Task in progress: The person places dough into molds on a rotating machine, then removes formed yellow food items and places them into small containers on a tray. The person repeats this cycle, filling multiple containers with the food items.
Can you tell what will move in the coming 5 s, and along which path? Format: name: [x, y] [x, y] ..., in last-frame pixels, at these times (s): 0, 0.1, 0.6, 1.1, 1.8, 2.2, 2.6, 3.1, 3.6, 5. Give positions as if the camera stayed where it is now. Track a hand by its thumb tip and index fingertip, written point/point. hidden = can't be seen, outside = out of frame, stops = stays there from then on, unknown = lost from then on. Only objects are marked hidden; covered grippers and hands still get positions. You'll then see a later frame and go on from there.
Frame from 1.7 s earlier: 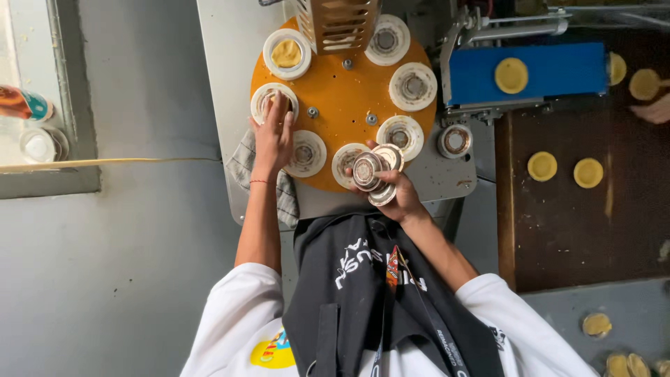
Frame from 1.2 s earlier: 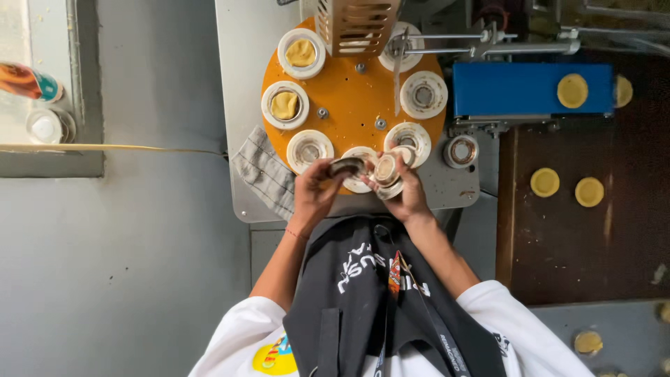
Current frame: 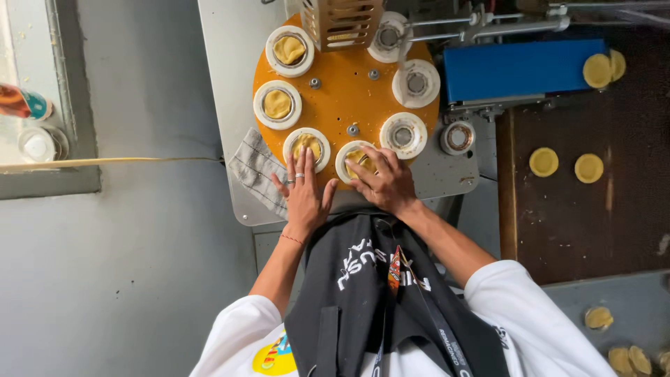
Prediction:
stack of metal tart tins: [364, 162] [370, 162] [426, 161] [430, 170] [425, 132] hidden hidden hidden hidden hidden
yellow tart shell in tin: hidden hidden hidden hidden hidden [497, 58] [497, 58] [615, 68] [596, 106] [574, 123]
left hand: [337, 180]/[311, 150] [340, 177]/[314, 150] [363, 170]/[345, 149] [376, 177]/[366, 159] [423, 156]/[407, 120] [418, 150]/[385, 124] [450, 152]/[411, 129] [510, 141]/[491, 107] [563, 104]/[550, 78] [507, 78]/[527, 69]
right hand: [350, 180]/[345, 162] [359, 175]/[358, 159] [389, 172]/[395, 150] [412, 179]/[433, 161] [424, 160]/[433, 128] [542, 127]/[557, 115] [555, 98]/[565, 87] [540, 85]/[591, 62] [526, 142]/[589, 71] [618, 116]/[562, 92]

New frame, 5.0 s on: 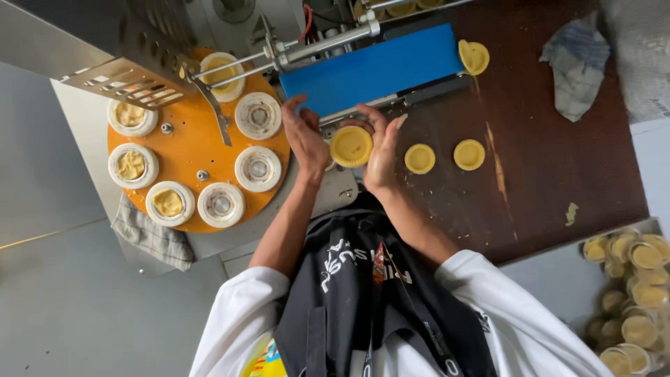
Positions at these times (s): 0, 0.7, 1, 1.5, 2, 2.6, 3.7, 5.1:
yellow tart shell in tin: [351, 146] [370, 159] [377, 169] [443, 130] stops
yellow tart shell in tin: [221, 73] [221, 73] [221, 73] [221, 73] [436, 56] [325, 149] [318, 176] [348, 175]
left hand: [283, 113]/[306, 99] [342, 168]/[356, 129] [336, 144]/[373, 132] [340, 147]/[343, 152] [337, 157]/[336, 156] [308, 137]/[311, 113] [297, 180]/[326, 138] [330, 187]/[348, 145]
right hand: [406, 124]/[361, 107] [425, 143]/[386, 116] [424, 130]/[376, 118] [443, 117]/[453, 112] [409, 77]/[454, 46] [328, 174]/[342, 102] [372, 135]/[321, 107] [391, 177]/[373, 133]

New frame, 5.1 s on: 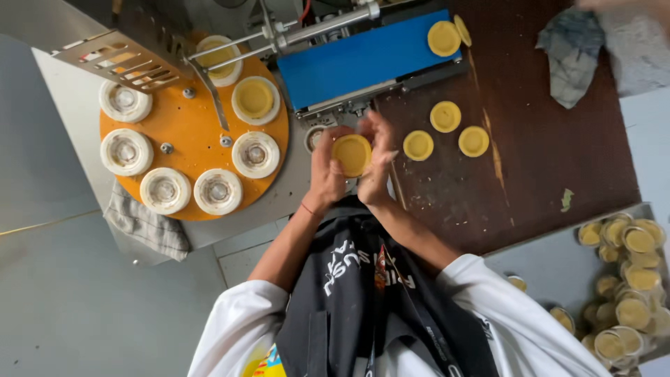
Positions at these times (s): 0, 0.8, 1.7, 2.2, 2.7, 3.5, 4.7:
yellow tart shell in tin: [351, 155] [405, 114] [410, 112] stops
yellow tart shell in tin: [254, 98] [254, 98] [329, 131] [303, 149] [307, 142] [339, 161] [436, 187]
left hand: [334, 166]/[350, 126] [348, 149]/[349, 149] [308, 125]/[309, 97] [301, 159]/[307, 117] [285, 168]/[292, 122] [316, 137]/[354, 141] [383, 135]/[391, 140]
right hand: [394, 157]/[375, 115] [398, 107]/[418, 83] [327, 163]/[327, 87] [362, 86]/[316, 67] [350, 129]/[319, 100] [400, 121]/[368, 96] [434, 176]/[448, 166]

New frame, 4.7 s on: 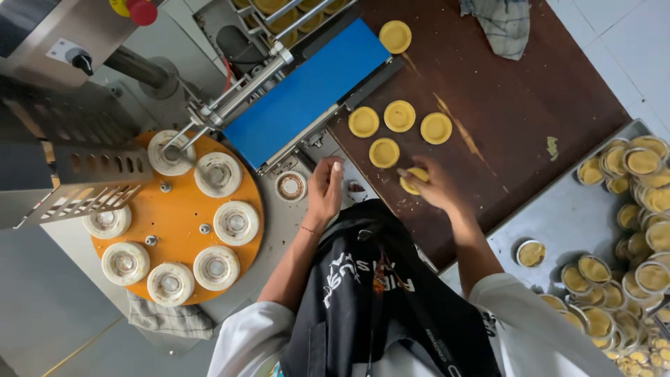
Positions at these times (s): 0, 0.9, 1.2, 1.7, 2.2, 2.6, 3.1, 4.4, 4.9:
yellow tart shell in tin: [415, 180] [427, 169] stops
metal tart tin with dough: hidden [488, 309] [488, 309] [502, 314] [488, 290] [490, 283] [481, 277] [460, 293] [302, 294]
stack of metal tart tins: hidden hidden hidden hidden [549, 311] [531, 295] [524, 269] [572, 251] [382, 268]
left hand: [332, 164]/[344, 163] [384, 235]/[385, 233] [430, 276]/[430, 266] [510, 343]/[529, 302] [489, 304]/[510, 277] [493, 302]/[512, 274] [482, 271]/[497, 268] [460, 294]/[471, 277] [316, 291]/[303, 274]
right hand: [404, 176]/[415, 159] [465, 257]/[460, 250] [514, 284]/[547, 282] [535, 260]/[553, 240] [531, 317]/[558, 299] [509, 294]/[542, 282] [508, 278]/[520, 256] [548, 246]/[586, 232] [407, 271]/[374, 240]

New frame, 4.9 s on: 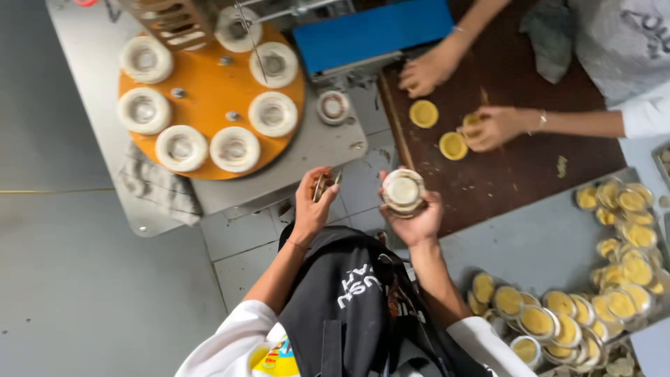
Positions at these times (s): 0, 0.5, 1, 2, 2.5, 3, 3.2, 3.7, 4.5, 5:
metal tart tin with dough: [322, 186] [164, 154] [122, 98] [96, 87] outside outside outside outside hidden hidden
stack of metal tart tins: [403, 192] [284, 163] [266, 156] [252, 145] [256, 147] [266, 143] [271, 118] [257, 117] [279, 105] [262, 56]
metal tart tin with dough: hidden hidden hidden hidden hidden [234, 148] [222, 145] [192, 147] [164, 139] [164, 139]
left hand: [337, 187]/[329, 170] [191, 149]/[154, 137] [195, 140]/[167, 126] [162, 109]/[122, 97] [255, 160]/[234, 117] [259, 166]/[244, 131] [232, 155]/[238, 147] [245, 172]/[221, 142] [254, 152]/[220, 123] [235, 151]/[194, 129]
right hand: [428, 195]/[403, 167] [297, 152]/[277, 139] [270, 152]/[260, 135] [232, 155]/[241, 126] [259, 139]/[250, 125] [267, 133]/[272, 125] [250, 121]/[268, 97] [237, 129]/[253, 96] [270, 115]/[270, 83] [262, 69]/[281, 27]

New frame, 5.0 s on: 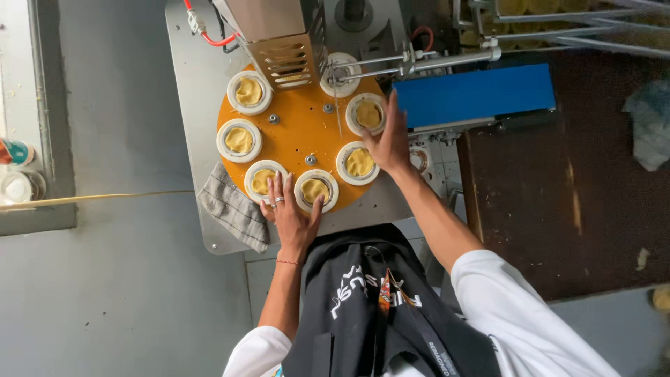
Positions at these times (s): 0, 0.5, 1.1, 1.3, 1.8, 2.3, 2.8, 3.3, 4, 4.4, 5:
metal tart tin with dough: hidden hidden hidden hidden outside outside [552, 371] [571, 359] [445, 269] [320, 208] [264, 193]
stack of metal tart tins: hidden hidden outside outside outside [612, 376] [584, 354] [607, 358] [546, 305] [405, 245] [366, 218]
left hand: [324, 199]/[291, 175] [370, 207]/[365, 162] [405, 209]/[388, 169] [463, 258]/[457, 221] outside outside/[578, 358] outside/[566, 358] [549, 369]/[574, 339] [451, 281]/[432, 250] [334, 212]/[322, 201] [368, 232]/[344, 199]
right hand: [364, 125]/[394, 92] [412, 224]/[426, 214] [511, 299]/[527, 297] [575, 356]/[593, 361] outside [592, 370]/outside [555, 375]/[603, 371] [586, 350]/[622, 349] [568, 305]/[556, 283] [420, 246]/[406, 222] [372, 209]/[359, 196]

